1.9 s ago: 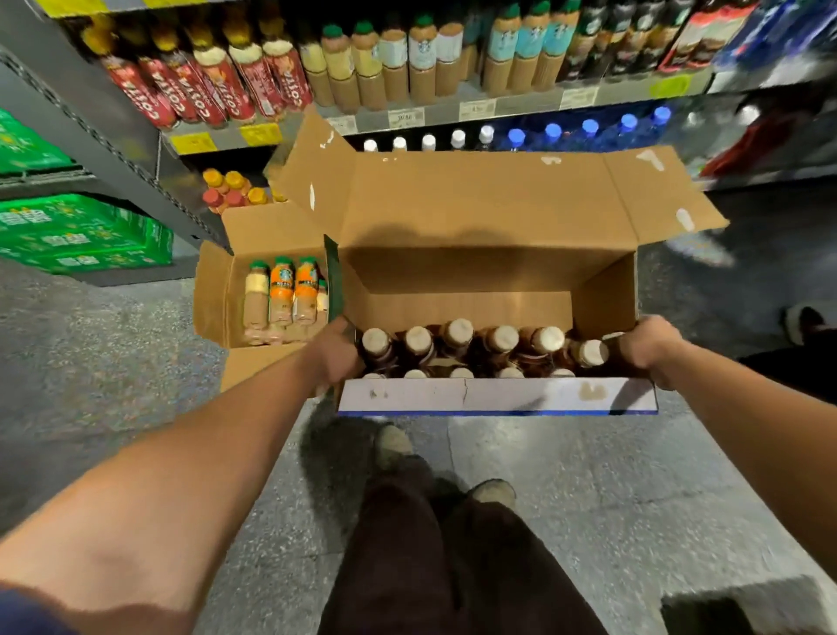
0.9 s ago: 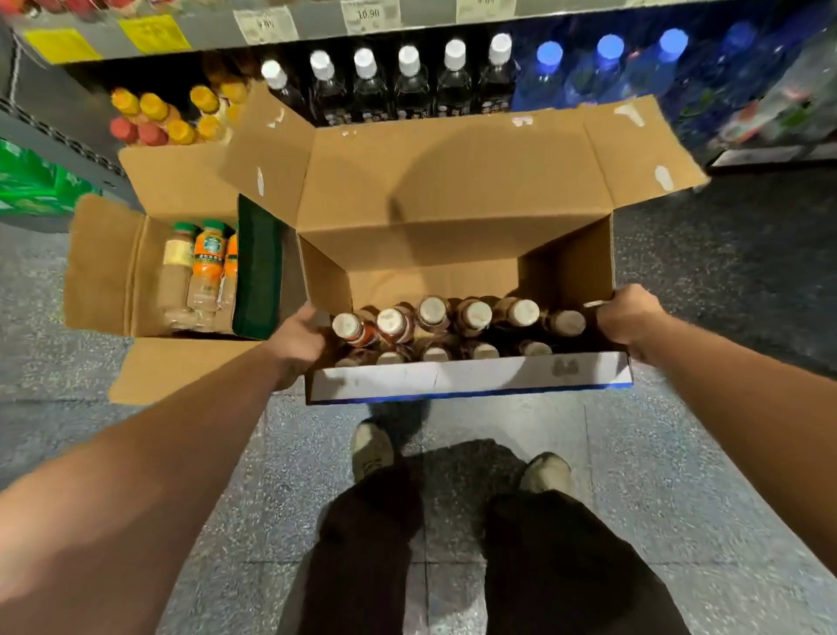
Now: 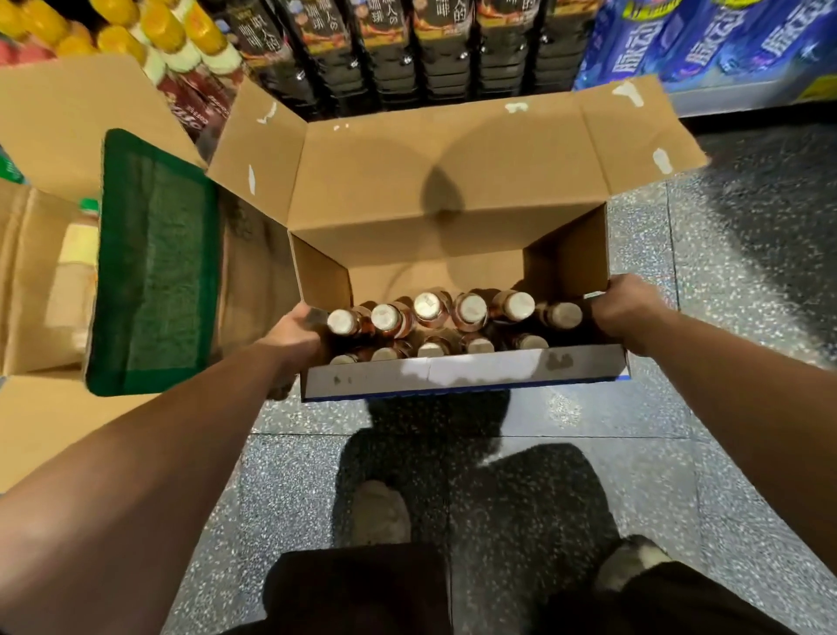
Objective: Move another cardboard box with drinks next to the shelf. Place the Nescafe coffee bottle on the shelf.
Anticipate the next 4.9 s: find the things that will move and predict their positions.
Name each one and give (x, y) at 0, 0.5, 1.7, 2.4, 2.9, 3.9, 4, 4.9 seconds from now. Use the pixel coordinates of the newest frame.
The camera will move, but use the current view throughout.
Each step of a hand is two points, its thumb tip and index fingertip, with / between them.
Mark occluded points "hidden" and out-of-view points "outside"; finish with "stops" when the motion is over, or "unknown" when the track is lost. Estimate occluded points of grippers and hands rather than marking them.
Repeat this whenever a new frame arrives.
open cardboard box with white and blue side: (451, 262) (451, 271) (439, 241) stops
brown Nescafe coffee bottle: (468, 313) (468, 313) (468, 313) (468, 313) (461, 301) (438, 259) (390, 230) hidden
brown Nescafe coffee bottle: (556, 316) (556, 316) hidden hidden (540, 314) (508, 239) (473, 201) hidden
left hand: (337, 347)/(337, 333) (350, 355)/(348, 322) (332, 291)/(357, 252) (474, 317)/(474, 282) (512, 323)/(509, 293) (449, 223)/(442, 196) (406, 167)/(400, 150) unknown
right hand: (588, 300)/(593, 300) (585, 305)/(587, 306) (528, 293)/(536, 276) (541, 310)/(533, 291) (553, 310)/(551, 303) (500, 207)/(509, 175) (458, 122)/(468, 99) unknown

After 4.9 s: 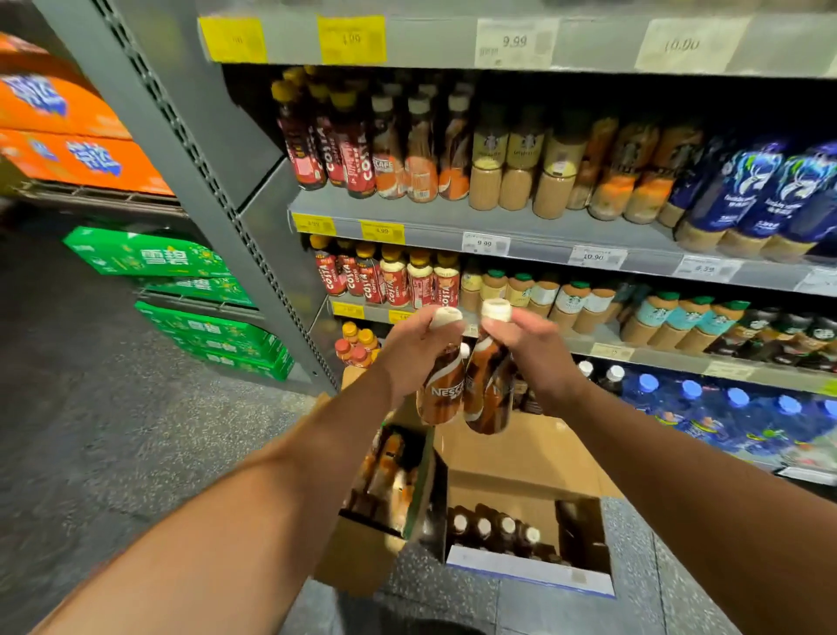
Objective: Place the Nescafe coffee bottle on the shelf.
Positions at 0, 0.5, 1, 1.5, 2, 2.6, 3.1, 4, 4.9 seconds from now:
brown Nescafe coffee bottle: (442, 373) (435, 261) (404, 188) (294, 50) outside outside outside outside outside
brown Nescafe coffee bottle: (489, 372) (481, 240) (434, 146) outside outside outside outside outside outside
left hand: (459, 322)/(461, 326) (458, 208)/(465, 209) (426, 137)/(434, 141) outside outside outside outside outside outside
right hand: (485, 319)/(487, 341) (476, 210)/(470, 212) (448, 133)/(441, 136) outside outside outside outside outside outside

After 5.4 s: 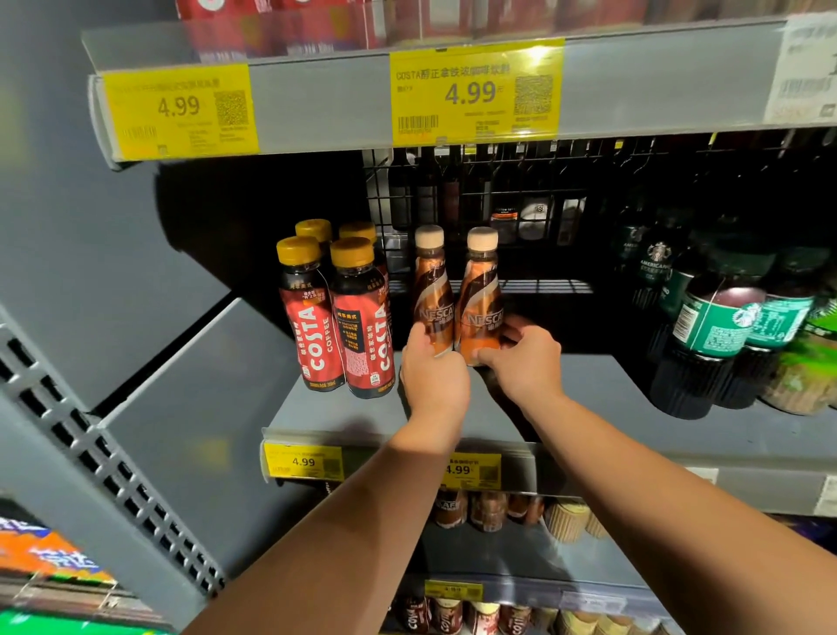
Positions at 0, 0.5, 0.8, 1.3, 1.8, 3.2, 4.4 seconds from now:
brown Nescafe coffee bottle: (480, 297) (479, 294) (480, 292) (479, 292) (479, 292) (472, 280) (472, 280)
left hand: (445, 353)/(453, 325) (438, 354)/(408, 324) (437, 352)/(407, 332) (449, 353)/(440, 334) (450, 355)/(427, 339) outside/(512, 629) outside
right hand: (468, 351)/(493, 320) (470, 345)/(490, 329) (468, 343)/(491, 330) (470, 342)/(487, 330) (472, 343)/(490, 334) outside outside

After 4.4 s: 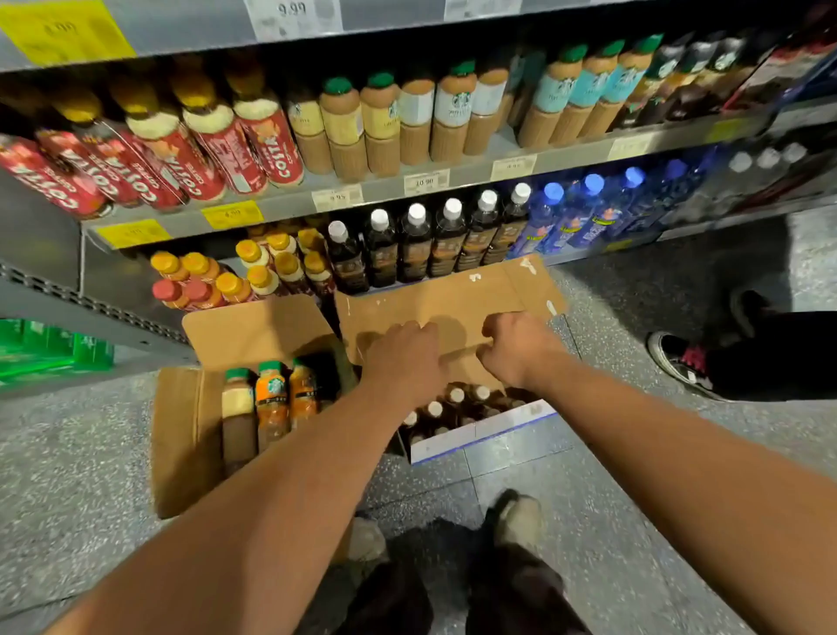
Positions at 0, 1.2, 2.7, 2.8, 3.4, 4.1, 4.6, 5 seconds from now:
brown Nescafe coffee bottle: hidden (460, 399) outside hidden hidden hidden hidden hidden
left hand: (441, 352)/(433, 335) (459, 396)/(457, 384) unknown
right hand: (480, 343)/(485, 329) (486, 393)/(484, 387) unknown

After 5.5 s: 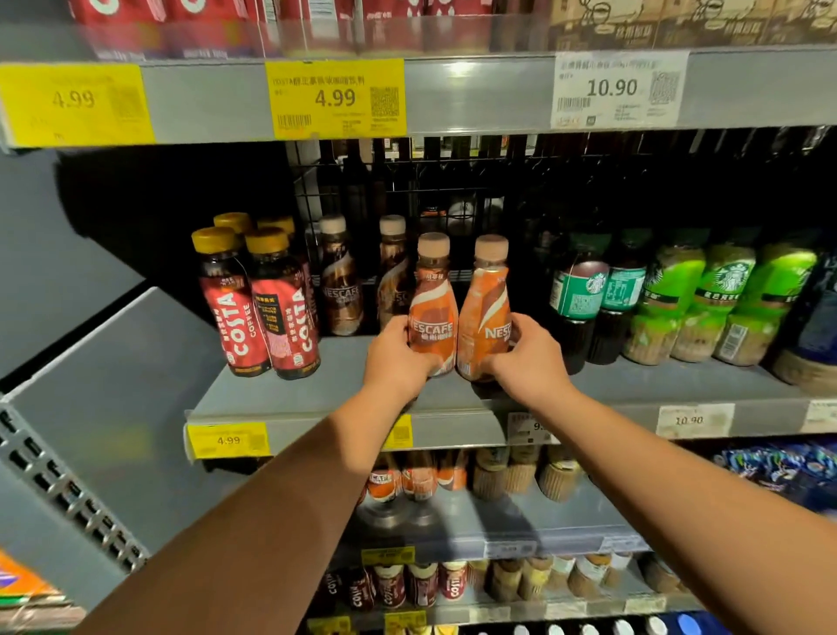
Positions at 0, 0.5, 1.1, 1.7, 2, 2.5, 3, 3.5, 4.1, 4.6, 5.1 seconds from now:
brown Nescafe coffee bottle: (433, 308) (433, 303) (433, 300) (431, 291) (433, 286) (435, 283) (435, 282) stops
brown Nescafe coffee bottle: (485, 312) (486, 307) (484, 302) (485, 294) (484, 291) (482, 285) (482, 286) (479, 284) stops
left hand: (445, 365)/(427, 328) (446, 350)/(423, 325) (457, 387)/(451, 342) (437, 360)/(442, 320) (439, 363)/(449, 309) (435, 361)/(452, 311) (431, 339)/(427, 316) (435, 346)/(414, 312) (416, 297)/(425, 303) stops
right hand: (473, 353)/(483, 331) (472, 360)/(491, 336) (472, 385)/(490, 335) (469, 364)/(473, 325) (469, 356)/(468, 320) (466, 356)/(458, 319) (482, 329)/(482, 321) (475, 319)/(486, 319) (494, 306)/(472, 316) (504, 297)/(476, 302) (501, 295)/(472, 301)

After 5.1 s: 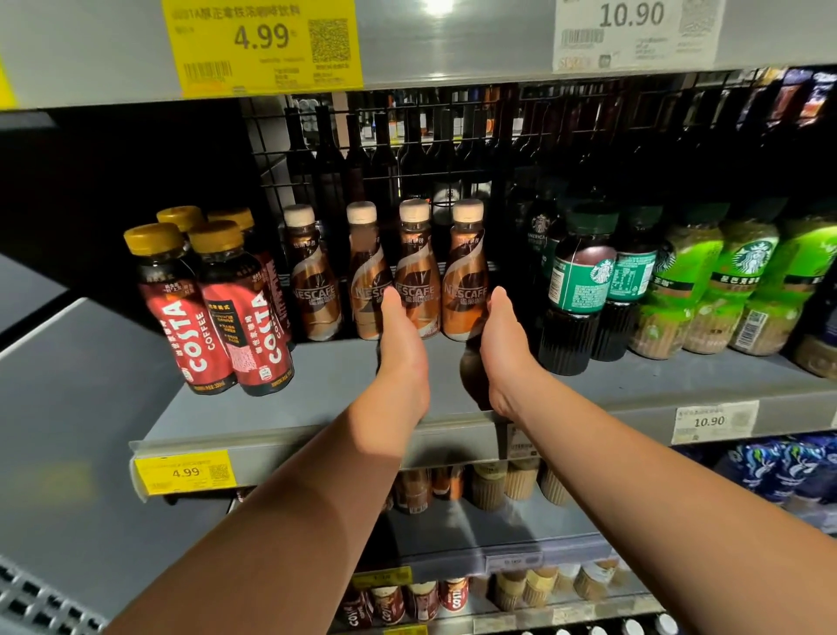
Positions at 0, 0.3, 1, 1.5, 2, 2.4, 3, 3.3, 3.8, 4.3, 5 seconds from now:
left hand: (395, 289)/(406, 303) (403, 284)/(416, 300) (425, 356)/(397, 326) (478, 506)/(439, 438) outside outside outside outside outside outside outside
right hand: (493, 289)/(462, 296) (488, 289)/(455, 297) (459, 345)/(471, 339) (528, 474)/(547, 455) outside outside outside outside outside outside outside

